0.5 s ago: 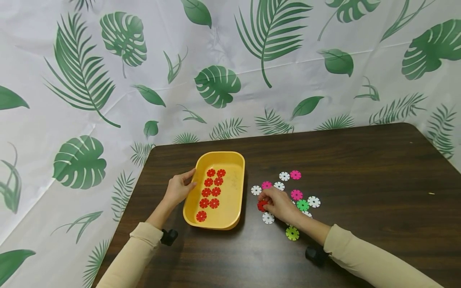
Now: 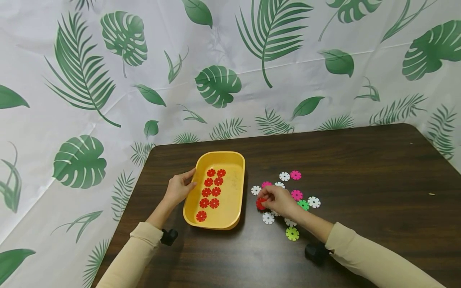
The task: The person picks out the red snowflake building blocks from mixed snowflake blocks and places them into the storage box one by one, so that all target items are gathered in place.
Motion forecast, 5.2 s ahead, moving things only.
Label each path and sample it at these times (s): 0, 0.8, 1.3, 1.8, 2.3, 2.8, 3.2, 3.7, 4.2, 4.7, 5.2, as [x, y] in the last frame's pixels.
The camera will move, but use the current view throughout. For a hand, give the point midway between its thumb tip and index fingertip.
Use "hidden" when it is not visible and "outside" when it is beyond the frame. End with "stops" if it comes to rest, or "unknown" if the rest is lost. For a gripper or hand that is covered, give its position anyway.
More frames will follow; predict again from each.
red snowflake block: [261, 204] [250, 192] [236, 188] [220, 191] [212, 195] [210, 206] [211, 213] [212, 216] stops
right hand: [263, 202] [252, 190] [237, 187] [221, 190] [215, 196] [212, 205] [212, 210] stops

